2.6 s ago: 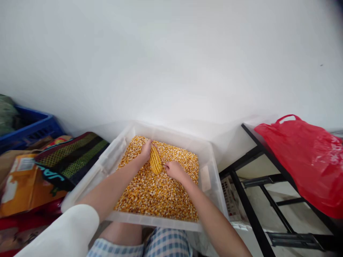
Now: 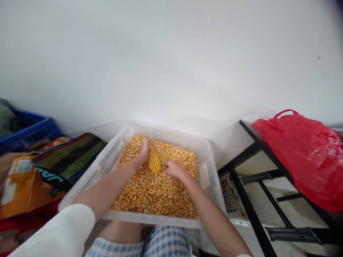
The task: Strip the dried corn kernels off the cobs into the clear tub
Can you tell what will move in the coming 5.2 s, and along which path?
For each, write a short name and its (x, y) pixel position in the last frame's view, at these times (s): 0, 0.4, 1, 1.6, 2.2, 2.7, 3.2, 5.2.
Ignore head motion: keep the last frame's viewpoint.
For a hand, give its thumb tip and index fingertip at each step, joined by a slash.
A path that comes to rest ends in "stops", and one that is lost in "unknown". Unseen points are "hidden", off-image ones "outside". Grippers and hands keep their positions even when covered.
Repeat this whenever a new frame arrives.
dried yellow corn cob: (154, 159) (154, 160) (154, 160) (154, 160) (154, 160) (153, 159) (154, 159) (150, 145)
left hand: (151, 140)/(154, 143) (152, 140)/(155, 143) (151, 140)/(154, 143) (150, 141)/(153, 143) (152, 142)/(155, 144) (149, 141)/(153, 143) (150, 141)/(153, 143) (141, 128)/(143, 130)
right hand: (164, 167)/(165, 170) (165, 169)/(165, 170) (164, 170)/(164, 170) (165, 170)/(165, 171) (165, 171)/(165, 173) (162, 169)/(162, 172) (163, 171)/(164, 174) (166, 160)/(166, 164)

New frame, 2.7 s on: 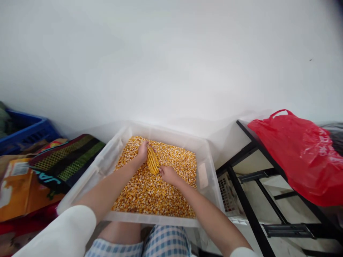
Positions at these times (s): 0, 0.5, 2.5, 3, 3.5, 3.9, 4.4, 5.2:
dried yellow corn cob: (152, 160) (153, 160) (149, 145) (151, 143) (152, 143) (155, 144) (154, 144) (159, 131)
green-handled metal pick: hidden hidden (164, 158) (172, 149) (170, 149) (168, 151) (168, 152) (177, 144)
left hand: (148, 142)/(152, 144) (149, 142)/(152, 144) (140, 129)/(142, 131) (140, 125)/(142, 128) unknown
right hand: (161, 170)/(161, 172) (162, 172)/(163, 174) (165, 160)/(165, 164) (166, 148)/(169, 154) (165, 149)/(167, 155) (161, 155)/(165, 156) (164, 155)/(165, 155) (176, 145)/(172, 151)

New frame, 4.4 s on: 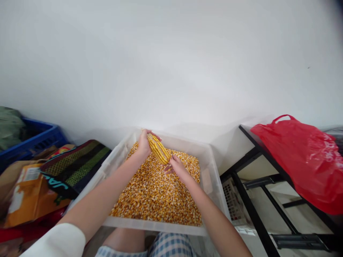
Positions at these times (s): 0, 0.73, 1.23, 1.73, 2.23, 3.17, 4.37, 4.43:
dried yellow corn cob: (159, 149) (164, 136) (161, 134) (162, 133) (171, 135) (164, 134) (156, 139) (156, 138)
green-handled metal pick: (173, 157) (181, 149) (174, 159) stops
left hand: (150, 131)/(154, 135) (168, 135)/(170, 137) (165, 133)/(166, 135) (168, 135)/(166, 134) (176, 144)/(173, 136) (169, 137)/(167, 135) (162, 137)/(158, 137) (161, 136)/(158, 136)
right hand: (168, 160)/(169, 160) (180, 150)/(177, 157) (172, 158)/(170, 160) (172, 158)/(170, 164) (171, 161)/(169, 167) (170, 159)/(167, 166) (171, 158)/(168, 163) (171, 157)/(168, 163)

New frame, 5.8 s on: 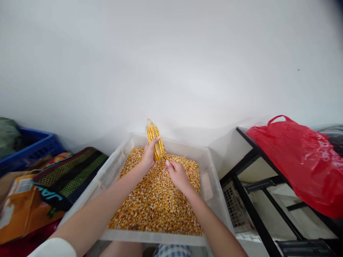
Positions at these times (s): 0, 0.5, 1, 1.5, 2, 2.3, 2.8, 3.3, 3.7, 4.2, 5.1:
dried yellow corn cob: (155, 140) (162, 142) (165, 144) (165, 146) (164, 147) (168, 148) (166, 148) (170, 148) (172, 149) (161, 147) (167, 160)
green-handled metal pick: (170, 165) (172, 168) (174, 168) (173, 169) (173, 170) (173, 170) (173, 171) (173, 169) (173, 168) (173, 167) (190, 148)
left hand: (159, 139)/(160, 141) (167, 144)/(165, 143) (170, 146)/(169, 147) (170, 146)/(170, 148) (170, 150)/(167, 147) (174, 154)/(169, 150) (171, 150)/(168, 147) (175, 154)/(169, 150) (177, 154)/(172, 151) (166, 143)/(166, 145) (175, 153)/(175, 151)
right hand: (168, 163)/(165, 170) (169, 166)/(166, 174) (170, 168)/(168, 175) (171, 169)/(170, 176) (168, 170)/(168, 173) (169, 172)/(169, 177) (170, 170)/(172, 176) (169, 172)/(170, 177) (171, 173)/(173, 178) (171, 167)/(173, 172) (187, 149)/(186, 144)

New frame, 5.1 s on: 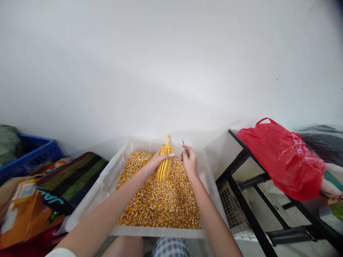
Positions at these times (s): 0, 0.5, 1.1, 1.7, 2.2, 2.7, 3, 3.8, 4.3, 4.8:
dried yellow corn cob: (165, 161) (168, 165) (166, 133) (146, 112) (143, 112) stops
green-handled metal pick: (186, 150) (193, 127) (212, 127) (202, 127) (197, 126) (198, 128) (197, 130) (192, 127) (184, 126) (186, 128)
left hand: (172, 155)/(172, 153) (171, 148)/(181, 158) (157, 124)/(164, 119) (130, 97)/(146, 96) (128, 96)/(145, 96) (127, 96)/(145, 97) (127, 97)/(144, 97) (125, 96)/(144, 97) (125, 97)/(143, 98) (128, 97)/(143, 99)
right hand: (183, 150)/(182, 147) (194, 125)/(186, 124) (218, 126)/(209, 121) (214, 121)/(194, 130) (207, 120)/(188, 131) (208, 123)/(190, 130) (205, 126)/(186, 133) (203, 122)/(184, 130) (193, 119)/(178, 131) (192, 123)/(177, 132)

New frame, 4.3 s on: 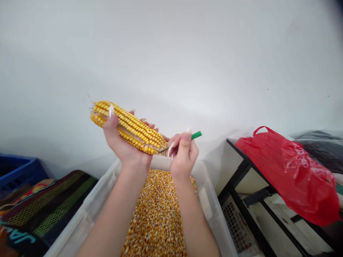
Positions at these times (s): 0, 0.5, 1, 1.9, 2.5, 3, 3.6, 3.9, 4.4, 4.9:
dried yellow corn cob: (130, 128) (132, 129) (132, 129) (132, 129) (133, 130) (132, 130) (134, 131) (133, 130) (135, 130) (139, 129)
green-handled metal pick: (180, 143) (182, 145) (187, 143) (183, 142) (178, 141) (182, 142) (177, 141) (180, 140) (178, 139) (186, 139)
left hand: (111, 115)/(133, 114) (114, 115)/(133, 115) (114, 115)/(134, 115) (115, 115)/(134, 114) (117, 117)/(137, 119) (115, 117)/(138, 121) (118, 117)/(137, 121) (116, 116)/(138, 121) (121, 119)/(138, 121) (120, 116)/(139, 117)
right hand: (190, 135)/(173, 148) (188, 140)/(172, 150) (199, 138)/(179, 145) (195, 136)/(177, 145) (183, 135)/(169, 146) (191, 137)/(172, 145) (181, 134)/(168, 146) (188, 135)/(171, 143) (184, 132)/(170, 144) (197, 135)/(178, 142)

